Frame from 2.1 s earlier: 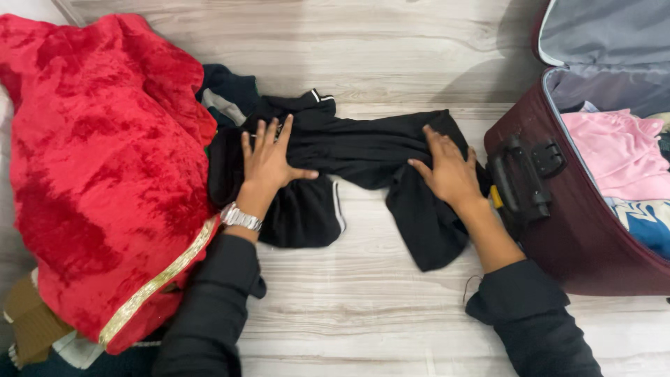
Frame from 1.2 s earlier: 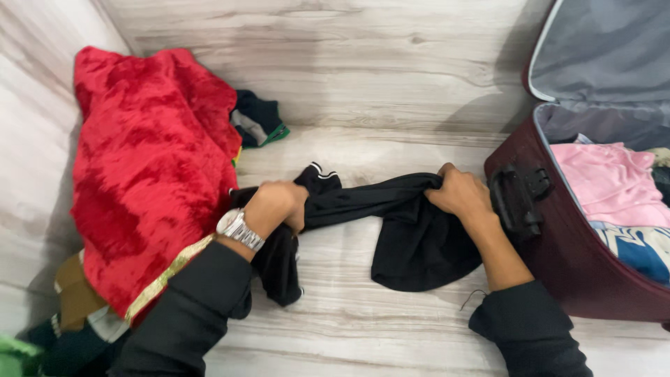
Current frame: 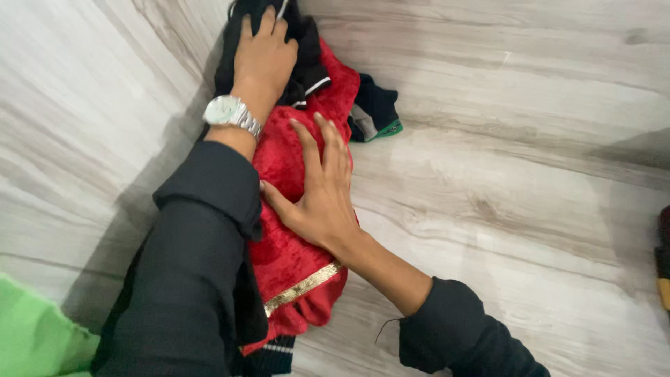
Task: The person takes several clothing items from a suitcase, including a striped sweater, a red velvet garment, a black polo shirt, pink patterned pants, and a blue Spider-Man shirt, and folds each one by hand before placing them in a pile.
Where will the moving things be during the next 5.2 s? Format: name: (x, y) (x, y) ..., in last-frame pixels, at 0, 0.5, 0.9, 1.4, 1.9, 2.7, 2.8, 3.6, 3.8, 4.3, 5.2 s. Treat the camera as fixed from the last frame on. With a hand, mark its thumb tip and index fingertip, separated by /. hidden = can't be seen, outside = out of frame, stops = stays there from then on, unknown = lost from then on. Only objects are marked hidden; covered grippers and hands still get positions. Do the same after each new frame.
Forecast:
black polo shirt: (288, 68) (235, 82) (228, 100) (234, 104) (250, 146) stops
pink patterned pants: outside outside outside outside outside outside outside outside outside (617, 346) (581, 232)
left hand: (280, 56)/(284, 44) (293, 97)/(292, 54) (318, 90)/(308, 45) (323, 111)/(314, 60) (477, 214)/(476, 149) outside outside outside outside (655, 201)/(632, 187) (585, 168)/(597, 144)
right hand: (262, 192)/(289, 134) (269, 188)/(294, 137) (293, 167)/(330, 122) (322, 165)/(359, 116) (508, 221)/(563, 156) outside outside outside outside outside/(662, 243) (633, 220)/(612, 179)

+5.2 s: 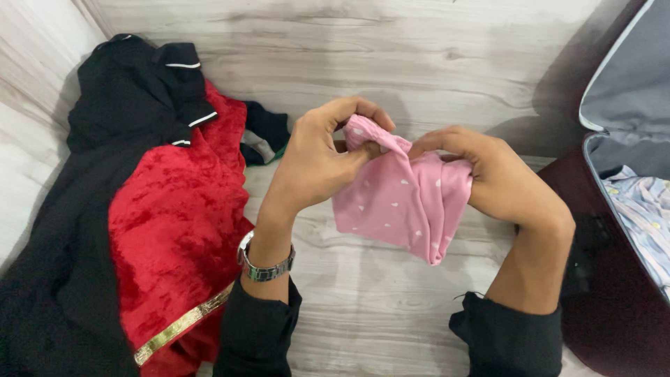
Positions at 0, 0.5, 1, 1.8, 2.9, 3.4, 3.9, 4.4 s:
pink patterned pants: (403, 199) (368, 201) (397, 191) (600, 189) (372, 225) (350, 217) (345, 210) (347, 205)
left hand: (383, 148)/(385, 127) (341, 137)/(345, 118) (372, 155)/(357, 129) (547, 268)/(554, 229) (371, 207)/(351, 181) (343, 202)/(334, 174) (423, 252)/(424, 229) (410, 245)/(402, 231)
right hand: (436, 182)/(415, 153) (428, 185)/(416, 136) (456, 116)/(464, 102) (437, 213)/(432, 188) (432, 201)/(441, 179) (450, 198)/(469, 187) (449, 221)/(443, 217) (439, 214)/(433, 206)

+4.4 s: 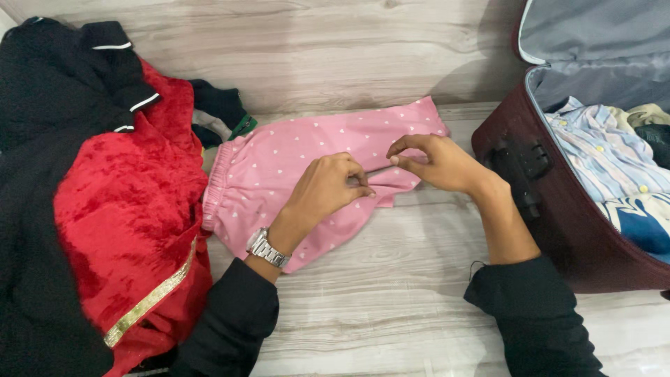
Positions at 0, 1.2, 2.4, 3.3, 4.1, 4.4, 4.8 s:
pink patterned pants: (314, 168) (346, 187) (342, 186) (347, 187) (344, 191) (345, 184) (351, 174)
left hand: (372, 196)/(364, 184) (354, 185)/(340, 153) (315, 157)/(301, 141) (330, 242)/(350, 173) (273, 207)/(274, 168) (277, 193)/(275, 174) (280, 178)/(277, 154)
right hand: (398, 163)/(394, 156) (356, 183)/(359, 148) (390, 155)/(404, 129) (382, 226)/(365, 165) (421, 194)/(418, 161) (420, 176)/(418, 162) (419, 166)/(420, 145)

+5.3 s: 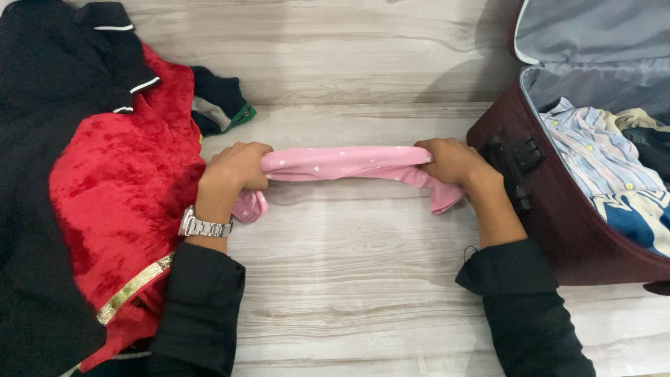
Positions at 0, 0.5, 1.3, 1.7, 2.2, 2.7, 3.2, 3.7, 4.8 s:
pink patterned pants: (345, 163) (352, 162) (310, 125) (272, 163) (238, 156) (15, 140) (0, 160) (21, 181) (5, 140)
left hand: (258, 185)/(271, 156) (318, 181)/(339, 139) (261, 93)/(242, 85) (232, 98)/(195, 81) outside outside (40, 43)/(15, 5) (68, 36)/(18, 1) (385, 233)/(378, 207)
right hand: (421, 166)/(414, 153) (419, 164)/(422, 145) (395, 165)/(394, 134) (348, 188)/(326, 164) (286, 220)/(284, 157) (82, 276)/(53, 232) (84, 353)/(20, 354) (112, 133)/(124, 66) (398, 211)/(380, 155)

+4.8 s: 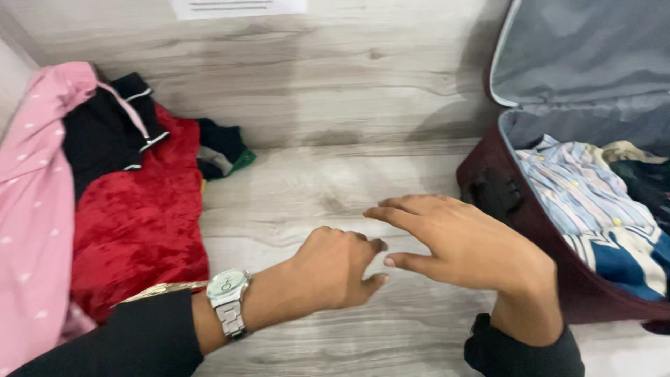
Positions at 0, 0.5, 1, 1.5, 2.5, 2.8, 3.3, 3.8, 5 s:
blue Spider-Man shirt: (623, 260) (623, 260) (626, 268) outside (347, 244) (344, 238) (349, 213) (352, 228) (344, 201)
left hand: (380, 279)/(374, 251) (627, 233)/(616, 214) (584, 266)/(587, 238) (625, 199)/(644, 183) (302, 174)/(327, 144) (317, 202)/(341, 165) (325, 192)/(328, 153) (314, 202)/(304, 182) (288, 146)/(295, 140)
right hand: (389, 261)/(372, 206) outside outside outside/(649, 175) (372, 230)/(356, 180) (374, 203)/(362, 174) (381, 206)/(378, 165) (374, 209)/(372, 180) (392, 210)/(388, 181)

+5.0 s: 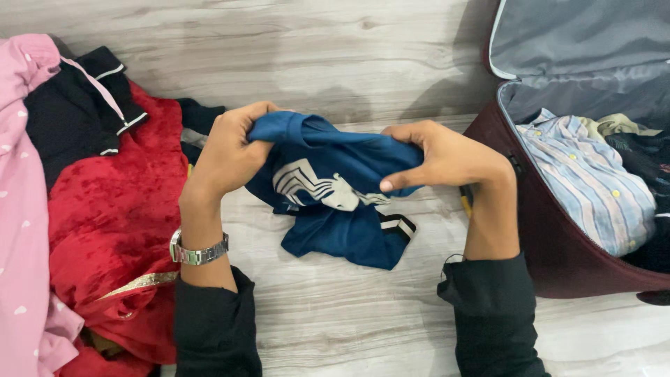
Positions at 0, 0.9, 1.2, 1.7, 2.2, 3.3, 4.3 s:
blue Spider-Man shirt: (337, 183) (354, 208) (361, 311) (344, 226) (336, 228) stops
left hand: (278, 130)/(285, 124) (313, 231)/(306, 198) outside/(284, 326) (212, 97)/(199, 53) (325, 172)/(306, 146) (275, 209)/(278, 174) (296, 231)/(308, 176)
right hand: (385, 191)/(380, 162) (378, 161)/(365, 151) (475, 374)/(470, 335) (418, 92)/(420, 64) (332, 159)/(344, 137) (372, 182)/(369, 159) (361, 205)/(343, 174)

